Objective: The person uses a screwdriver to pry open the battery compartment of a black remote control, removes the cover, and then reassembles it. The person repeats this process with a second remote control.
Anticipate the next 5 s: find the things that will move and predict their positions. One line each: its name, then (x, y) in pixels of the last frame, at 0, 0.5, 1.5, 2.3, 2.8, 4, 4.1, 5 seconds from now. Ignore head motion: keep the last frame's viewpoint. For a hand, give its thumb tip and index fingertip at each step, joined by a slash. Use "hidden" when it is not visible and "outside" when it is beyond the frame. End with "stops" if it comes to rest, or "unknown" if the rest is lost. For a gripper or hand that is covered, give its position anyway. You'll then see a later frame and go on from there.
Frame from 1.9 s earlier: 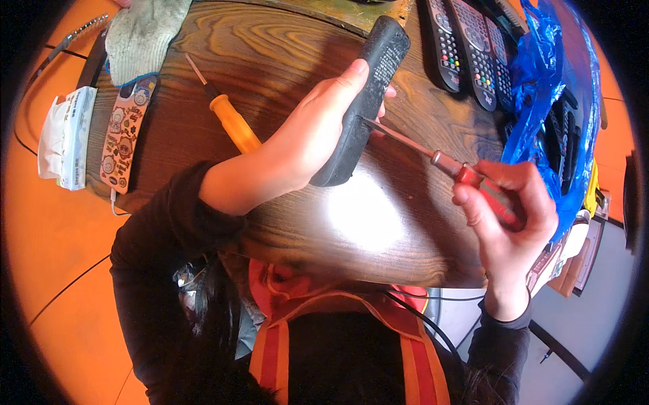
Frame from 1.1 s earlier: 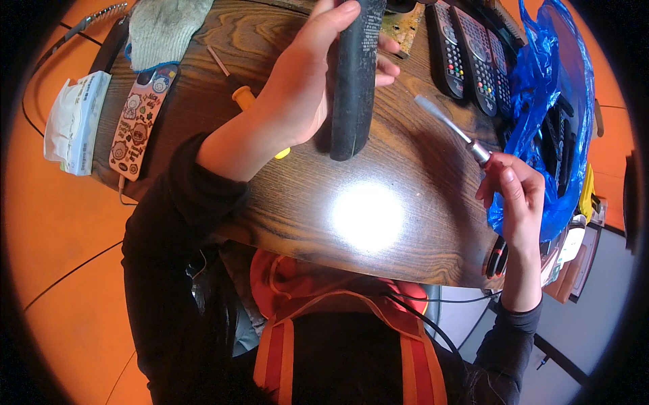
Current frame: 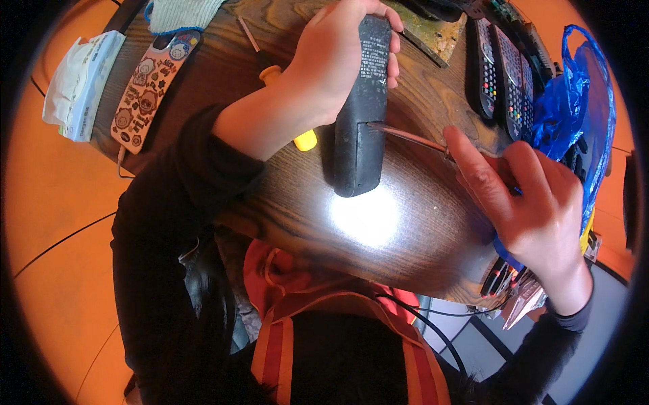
black remote control: (364, 106) (358, 112) (359, 107) (373, 106) (375, 104) (368, 101) (367, 103) (410, 30)
red-handled screwdriver: (451, 153) (446, 148) (444, 116) (458, 125) (432, 130) stops
black battery cover: (369, 155) (363, 156) (368, 152) (384, 160) (384, 175) (464, 150) stops
left hand: (371, 2)/(394, 24) (366, 19)/(387, 39) (358, 16)/(378, 32) (359, 2)/(384, 17) outside/(391, 12) outside/(364, 4) outside/(371, 6) (394, 2)/(417, 20)
right hand: (494, 175)/(459, 137) (466, 175)/(448, 131) (471, 135)/(442, 100) (463, 158)/(477, 132) (372, 219)/(419, 171) (438, 190)/(476, 162) (397, 233)/(460, 160) (404, 198)/(426, 154)

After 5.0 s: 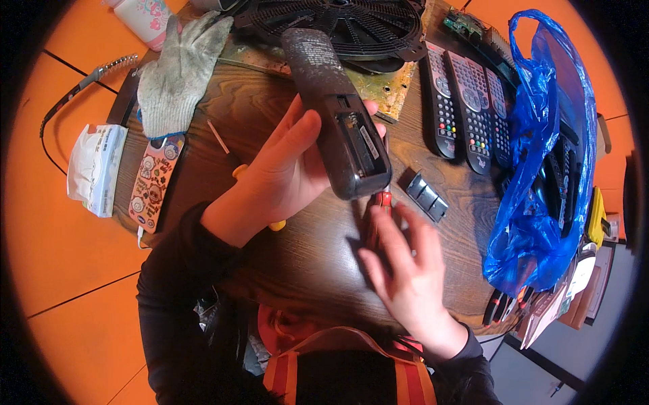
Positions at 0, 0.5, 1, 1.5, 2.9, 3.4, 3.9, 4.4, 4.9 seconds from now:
black remote control: (336, 109) (338, 110) (347, 114) (356, 113) (323, 114) (324, 111) (325, 112) (326, 113) (327, 117)
red-handled screwdriver: (383, 187) (383, 187) (383, 187) (381, 215) (480, 232) (467, 238) (453, 240) stops
left hand: (300, 101)/(351, 88) (299, 97)/(351, 90) (310, 102)/(360, 93) (346, 127)/(364, 79) (301, 113)/(362, 91) (288, 101)/(360, 92) unknown
right hand: (373, 254)/(382, 214) outside (307, 400)/outside (383, 262)/(385, 231) (457, 263)/(479, 219) (441, 263)/(469, 232) (438, 262)/(451, 227) (430, 259)/(449, 225) (433, 257)/(460, 237)

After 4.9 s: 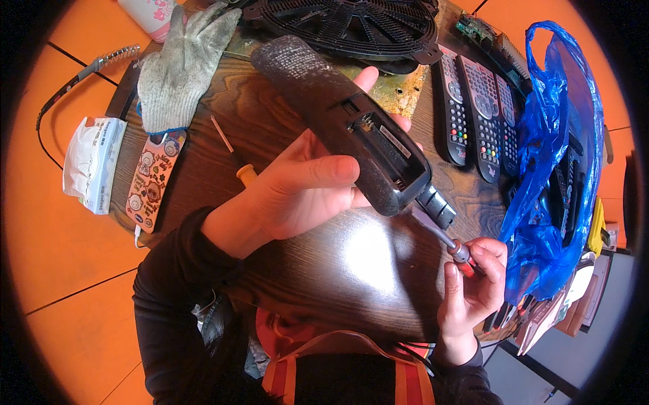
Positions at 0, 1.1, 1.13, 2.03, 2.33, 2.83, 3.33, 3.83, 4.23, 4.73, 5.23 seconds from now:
black remote control: (342, 118) (341, 110) (343, 112) (340, 107) (343, 107) (341, 107) (338, 110) (340, 113) (331, 103) (332, 111) (302, 98)
red-handled screwdriver: (458, 251) (471, 246) (474, 247) (447, 250) (452, 245) (442, 235) (422, 235) (421, 244) (431, 232) (419, 240) (444, 242)
left hand: (364, 168)/(362, 84) (358, 150)/(368, 87) (352, 137)/(370, 87) (317, 87)/(366, 91) (325, 100)/(367, 91) (345, 118)/(366, 101) (355, 131)/(366, 118) (372, 148)/(363, 125) (367, 141)/(355, 114) (364, 139)/(362, 114) (368, 143)/(341, 100)
right hand: (440, 265)/(468, 247) (457, 270)/(475, 235) (464, 272)/(478, 234) (438, 268)/(461, 243) (440, 264)/(464, 242) (440, 253)/(455, 231) (415, 258)/(429, 221) (417, 267)/(418, 237) (423, 252)/(436, 218) (416, 261)/(415, 228) (446, 257)/(444, 234)

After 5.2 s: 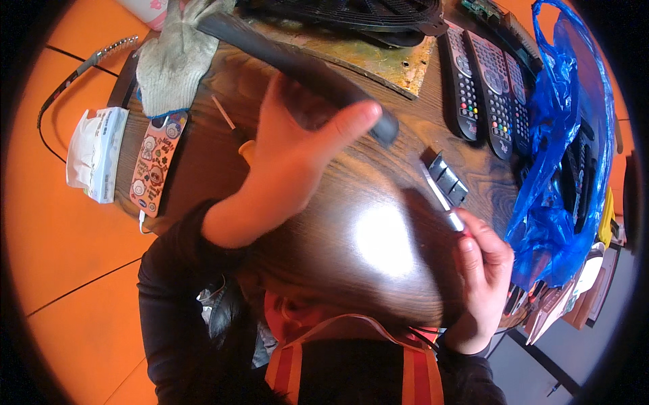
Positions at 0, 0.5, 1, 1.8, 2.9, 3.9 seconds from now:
black remote control: (302, 69) (315, 69) (327, 59) (317, 61) (370, 97) (395, 125)
red-handled screwdriver: (455, 220) (436, 214) (414, 206) (477, 220) (425, 169) (521, 135)
left hand: (373, 113)/(344, 71) (383, 129)/(344, 80) (383, 128)/(331, 71) (380, 127)/(363, 87) (385, 173)/(376, 131) (387, 190)/(398, 151)
right hand: (458, 237)/(456, 212) (431, 236)/(444, 199) (408, 228)/(422, 194) (480, 241)/(483, 210) (444, 186)/(442, 163) (536, 169)/(537, 128)

